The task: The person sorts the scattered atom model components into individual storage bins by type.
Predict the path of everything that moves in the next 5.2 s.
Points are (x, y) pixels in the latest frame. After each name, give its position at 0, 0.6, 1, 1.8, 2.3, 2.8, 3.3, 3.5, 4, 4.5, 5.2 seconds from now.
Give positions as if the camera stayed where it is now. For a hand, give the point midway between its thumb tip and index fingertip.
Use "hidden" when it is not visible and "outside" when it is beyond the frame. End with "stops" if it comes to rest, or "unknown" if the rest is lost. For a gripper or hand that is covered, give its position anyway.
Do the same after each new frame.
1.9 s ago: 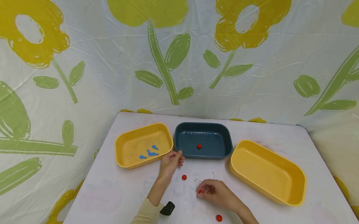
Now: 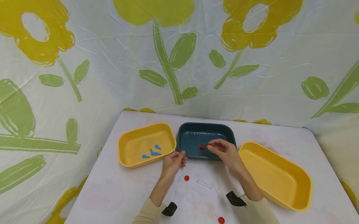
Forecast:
right hand: (215, 146) (216, 139) (215, 138) (213, 143) (213, 143) (212, 145) (209, 151) (207, 154) (203, 163) (197, 169) (190, 177)

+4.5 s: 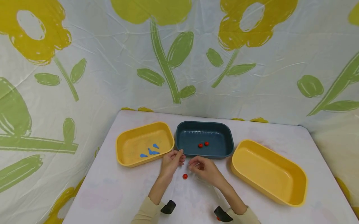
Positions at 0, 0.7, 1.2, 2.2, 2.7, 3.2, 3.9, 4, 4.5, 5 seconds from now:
small red atom ball: (185, 176) (185, 176) (185, 177) (191, 166) (193, 154) (195, 144) (194, 137) (194, 136) (193, 137) (192, 140)
right hand: (196, 167) (188, 175) (188, 178) (195, 168) (198, 156) (200, 145) (198, 137) (198, 137) (198, 138) (197, 140)

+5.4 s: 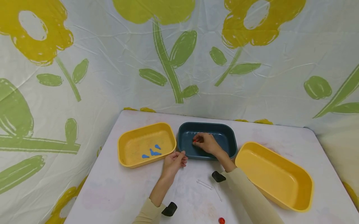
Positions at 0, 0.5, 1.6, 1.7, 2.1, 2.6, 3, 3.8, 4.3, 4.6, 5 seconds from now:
right hand: (200, 142) (201, 141) (209, 149) (209, 150) (212, 155) (215, 164) (217, 171) (224, 195) (224, 214) (225, 220) (225, 216)

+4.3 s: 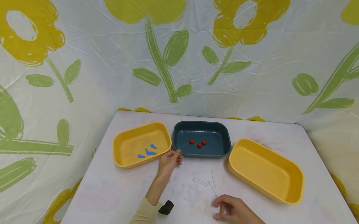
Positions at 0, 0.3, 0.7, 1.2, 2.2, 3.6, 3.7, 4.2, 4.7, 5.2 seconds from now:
small red atom ball: (217, 217) (217, 217) (217, 210) (216, 194) (209, 161) (205, 141) (205, 140) (203, 140) hidden hidden
right hand: (220, 210) (221, 216) (220, 211) (219, 195) (213, 163) (209, 141) (209, 142) (208, 146) (209, 145) (212, 145)

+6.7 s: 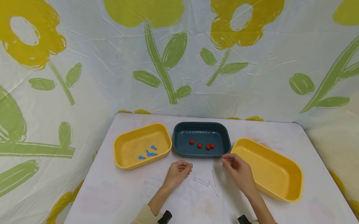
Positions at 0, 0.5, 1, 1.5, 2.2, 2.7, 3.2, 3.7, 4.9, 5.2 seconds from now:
thin white connector stick: (201, 181) (201, 181) (201, 181) (201, 181) (203, 181) (202, 181) (202, 181) (202, 175) (218, 159) (224, 156)
left hand: (198, 166) (205, 171) (209, 176) (211, 181) (211, 182) (210, 183) (209, 182) (209, 176) (227, 161) (232, 158)
right hand: (228, 159) (236, 170) (243, 182) (253, 187) (259, 182) (263, 182) stops

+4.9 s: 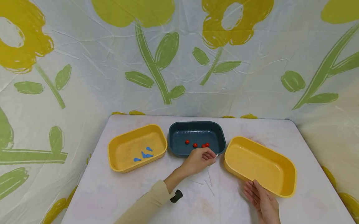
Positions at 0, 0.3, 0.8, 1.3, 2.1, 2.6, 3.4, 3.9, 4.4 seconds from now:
thin white connector stick: (214, 158) (219, 155) (229, 152) (238, 154) hidden hidden hidden hidden hidden
left hand: (222, 159) (228, 157) (237, 153) (245, 154) (254, 161) unknown

